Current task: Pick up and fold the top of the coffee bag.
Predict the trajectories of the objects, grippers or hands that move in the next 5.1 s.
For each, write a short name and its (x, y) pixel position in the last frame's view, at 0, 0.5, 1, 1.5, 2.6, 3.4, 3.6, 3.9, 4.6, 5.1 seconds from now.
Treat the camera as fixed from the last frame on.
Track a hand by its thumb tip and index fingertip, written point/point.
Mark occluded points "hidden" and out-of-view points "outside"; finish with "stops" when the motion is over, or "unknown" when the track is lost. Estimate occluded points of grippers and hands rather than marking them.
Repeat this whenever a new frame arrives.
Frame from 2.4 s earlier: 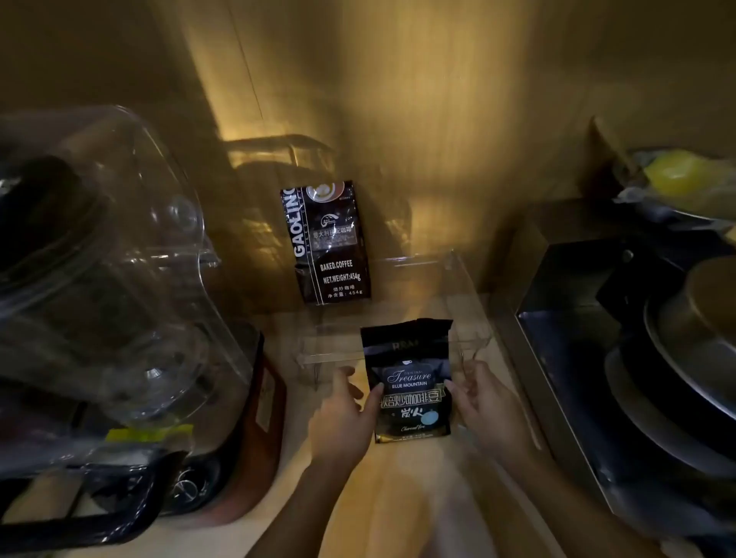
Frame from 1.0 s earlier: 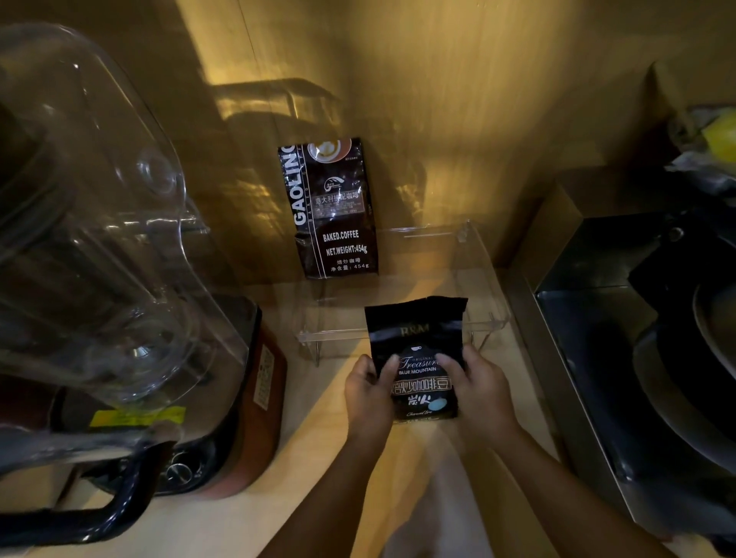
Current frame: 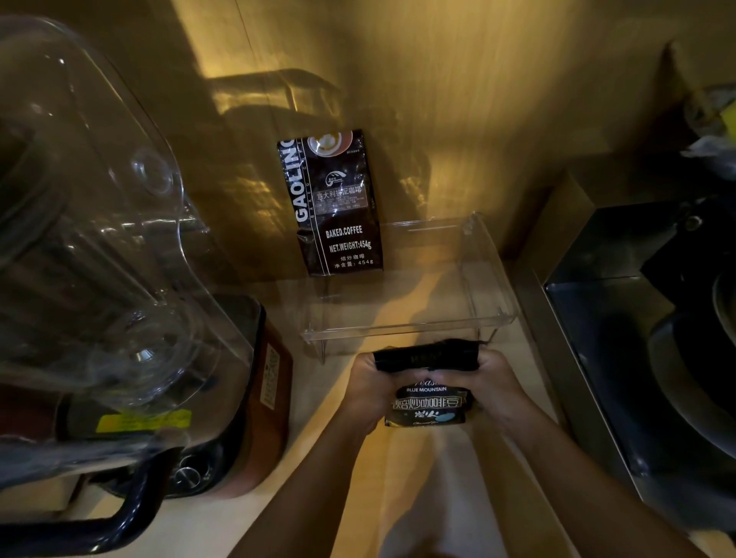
black Treasure Blue Mountain coffee bag: (427, 389) (420, 379) (420, 371) (417, 376) (420, 391) (420, 384) (419, 385) (421, 386) (420, 389) (421, 398)
left hand: (427, 380)/(422, 362) (414, 355)/(415, 343) (401, 316)/(412, 335) (394, 306)/(416, 322) (399, 368)/(405, 366) (390, 363)/(373, 352) (408, 389)/(382, 340) (395, 367)/(390, 347) (390, 374)/(391, 354) (397, 371)/(393, 367)
right hand: (431, 381)/(432, 356) (429, 362)/(430, 340) (439, 320)/(434, 324) (441, 336)/(431, 336) (451, 360)/(457, 360) (446, 370)/(457, 342) (430, 388)/(440, 348) (445, 368)/(441, 347) (451, 368)/(451, 345) (450, 374)/(450, 362)

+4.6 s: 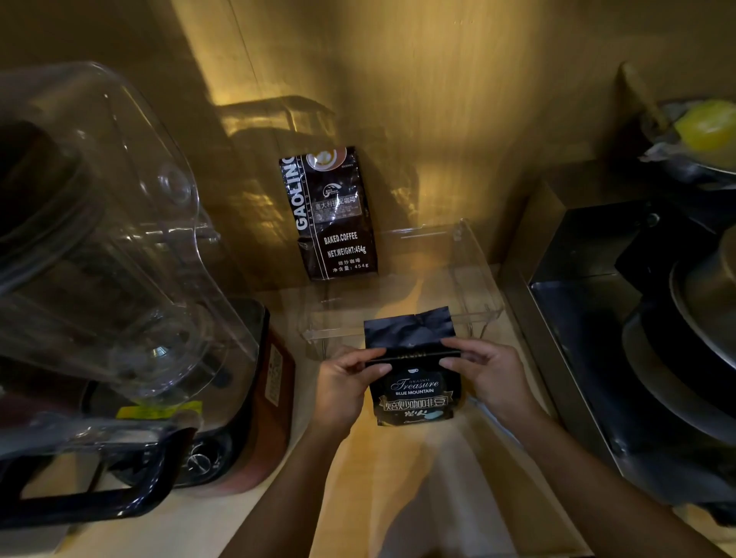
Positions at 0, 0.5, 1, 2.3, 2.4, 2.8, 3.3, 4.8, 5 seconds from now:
black Treasure Blue Mountain coffee bag: (413, 380) (414, 387) (424, 393) (424, 393) (423, 392) (421, 394) (417, 394) (406, 391) (400, 391)
left hand: (385, 366)/(385, 348) (391, 363)/(388, 360) (423, 360)/(422, 362) (444, 352)/(423, 360) (434, 354)/(428, 358) (421, 359)/(408, 363) (407, 357)/(378, 362) (378, 354)/(381, 354) (370, 357)/(375, 358)
right hand: (442, 360)/(441, 338) (441, 365)/(440, 354) (448, 366)/(453, 359) (451, 359)/(452, 359) (452, 356)/(452, 357) (453, 358)/(452, 357) (454, 355)/(453, 355) (408, 364)/(403, 358) (393, 372)/(385, 366)

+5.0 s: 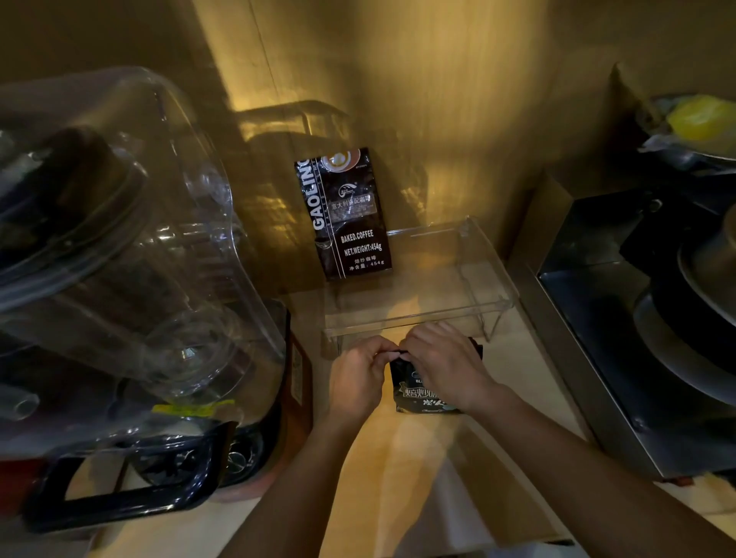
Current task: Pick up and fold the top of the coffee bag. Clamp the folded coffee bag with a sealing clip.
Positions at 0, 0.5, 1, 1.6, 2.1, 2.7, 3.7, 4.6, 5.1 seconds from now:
light blue sealing clip: (521, 402) (521, 402) (521, 402) (521, 402) (521, 402) (524, 406) (508, 360) (512, 369) (508, 367)
left hand: (393, 349)/(398, 350) (389, 348)/(393, 351) (389, 347)/(393, 350) (406, 350)/(405, 346) (445, 345)/(457, 346) (455, 338)/(460, 339) (477, 350)/(470, 343) (463, 341)/(466, 346) (461, 344)/(465, 349)
right hand: (417, 363)/(409, 357) (438, 366)/(431, 351) (459, 340)/(468, 345) (471, 347)/(474, 352) (485, 348)/(487, 344) (519, 411)/(521, 402) (499, 366)/(494, 354) (504, 379)/(507, 366) (505, 382)/(501, 368)

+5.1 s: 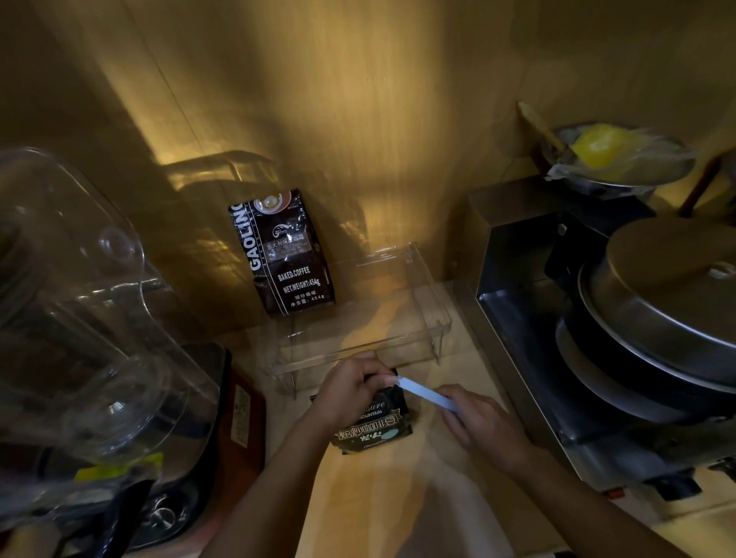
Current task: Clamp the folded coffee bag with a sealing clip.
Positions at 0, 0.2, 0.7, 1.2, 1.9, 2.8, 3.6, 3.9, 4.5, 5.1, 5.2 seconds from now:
light blue sealing clip: (432, 396) (431, 401) (438, 380) (419, 374) (392, 373) (376, 375) (359, 381) stops
left hand: (394, 374)/(399, 379) (392, 372)/(398, 376) (381, 374)/(394, 362) (384, 370)/(389, 366) (389, 376)/(388, 368) (390, 371)/(385, 375) (390, 370)/(384, 370) (362, 368)/(359, 372) (375, 372)/(374, 357) (371, 376)/(367, 360) (367, 377)/(363, 360)
right hand: (440, 409)/(436, 394) (435, 417)/(437, 408) (445, 389)/(451, 395) (425, 381)/(431, 384) (395, 381)/(401, 369) (391, 382)/(389, 372) (380, 381)/(382, 366) (381, 379)/(381, 365) (382, 376)/(381, 364) stops

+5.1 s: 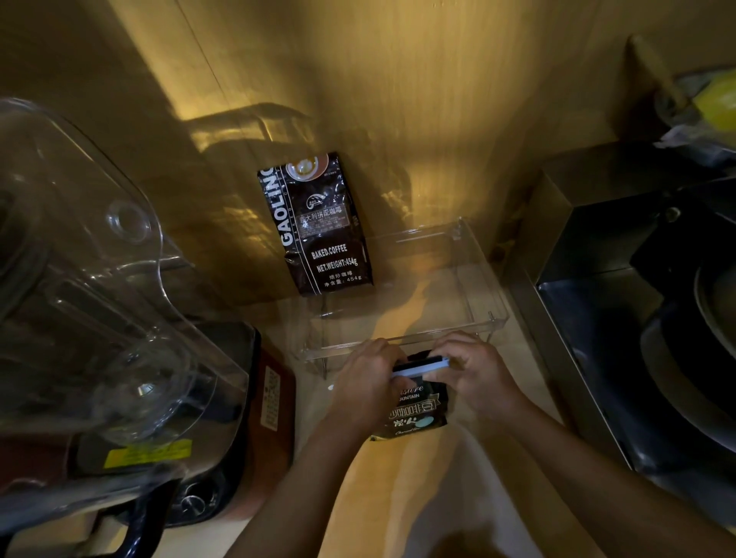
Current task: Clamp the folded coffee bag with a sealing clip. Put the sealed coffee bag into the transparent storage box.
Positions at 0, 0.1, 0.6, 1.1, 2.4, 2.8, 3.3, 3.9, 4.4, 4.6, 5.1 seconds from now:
left hand: (411, 372)/(407, 354) (407, 373)/(403, 354) (405, 368)/(395, 357) (396, 376)/(391, 360) (363, 392)/(358, 380) (364, 393)/(356, 387) (363, 391)/(356, 388) (376, 409)/(358, 366) (384, 414)/(371, 378) (396, 428)/(368, 368) (402, 440)/(379, 385)
right hand: (427, 371)/(425, 360) (427, 370)/(425, 357) (427, 367)/(425, 357) (421, 368)/(420, 358) (401, 378)/(400, 361) (395, 386)/(399, 373) (410, 391)/(405, 383) (398, 386)/(401, 372) (411, 406)/(415, 343) (417, 429)/(436, 349) (425, 435)/(427, 384)

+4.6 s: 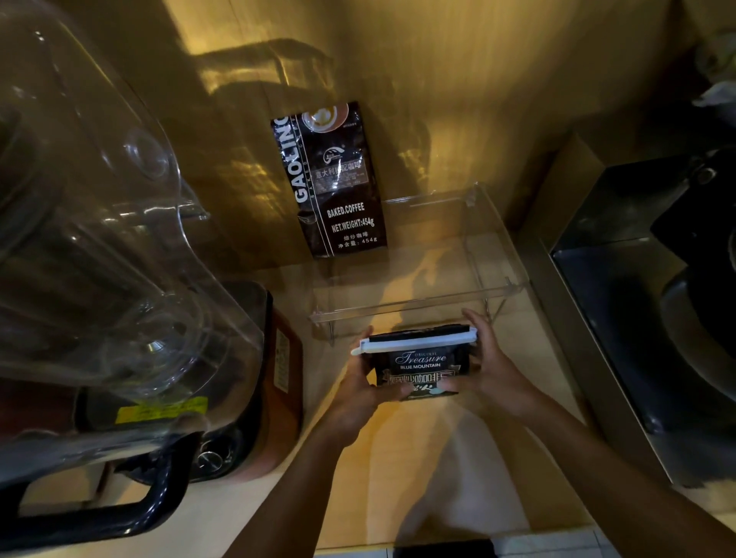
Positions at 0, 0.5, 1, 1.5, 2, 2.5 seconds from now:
black Treasure Blue Mountain coffee bag: (421, 368) (422, 369) (447, 280) (454, 222) (451, 204) (436, 170)
light blue sealing clip: (416, 343) (415, 343) (441, 236) (450, 179) (447, 163) (430, 126)
left hand: (412, 389)/(382, 331) (415, 402)/(392, 349) (426, 325)/(397, 263) (438, 255)/(415, 214) (433, 247)/(407, 205) (423, 218)/(389, 183)
right hand: (434, 390)/(452, 313) (439, 397)/(442, 348) (457, 324)/(476, 264) (459, 254)/(472, 214) (460, 248)/(484, 189) (453, 213)/(469, 165)

